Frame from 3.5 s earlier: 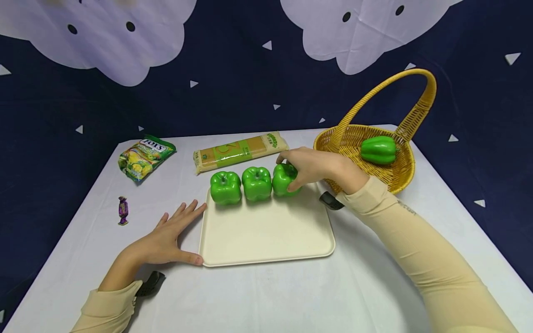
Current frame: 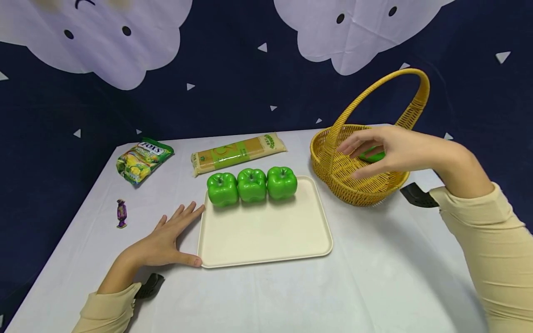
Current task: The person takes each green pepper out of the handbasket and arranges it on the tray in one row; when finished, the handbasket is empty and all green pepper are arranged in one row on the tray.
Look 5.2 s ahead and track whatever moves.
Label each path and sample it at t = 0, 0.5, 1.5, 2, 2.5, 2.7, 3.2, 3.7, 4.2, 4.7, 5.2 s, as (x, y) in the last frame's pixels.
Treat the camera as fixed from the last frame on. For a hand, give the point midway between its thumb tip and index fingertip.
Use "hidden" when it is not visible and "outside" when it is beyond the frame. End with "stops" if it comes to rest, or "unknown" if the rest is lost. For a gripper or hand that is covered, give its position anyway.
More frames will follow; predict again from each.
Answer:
green bell pepper: (373, 151) (373, 151) (375, 149) (373, 151) (366, 154) (365, 154) (363, 155) (363, 152) (369, 150) (372, 150) (371, 154)
right hand: (347, 164) (373, 145) (377, 144) (373, 144) (369, 146) (370, 148) (365, 150) (363, 148) (371, 144) (376, 144) (372, 150)

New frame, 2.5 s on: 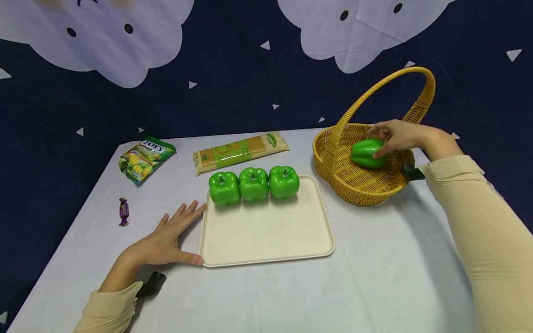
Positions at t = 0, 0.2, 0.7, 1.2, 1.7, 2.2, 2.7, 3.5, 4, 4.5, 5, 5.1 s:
green bell pepper: (369, 154) (369, 154) (366, 154) (366, 151) (373, 149) (376, 150) (375, 154) (356, 173) (335, 183) (318, 189) stops
right hand: (372, 145) (374, 147) (368, 150) (366, 147) (374, 143) (380, 143) (376, 149) (354, 172) (332, 185) (317, 190) (313, 190) (312, 190)

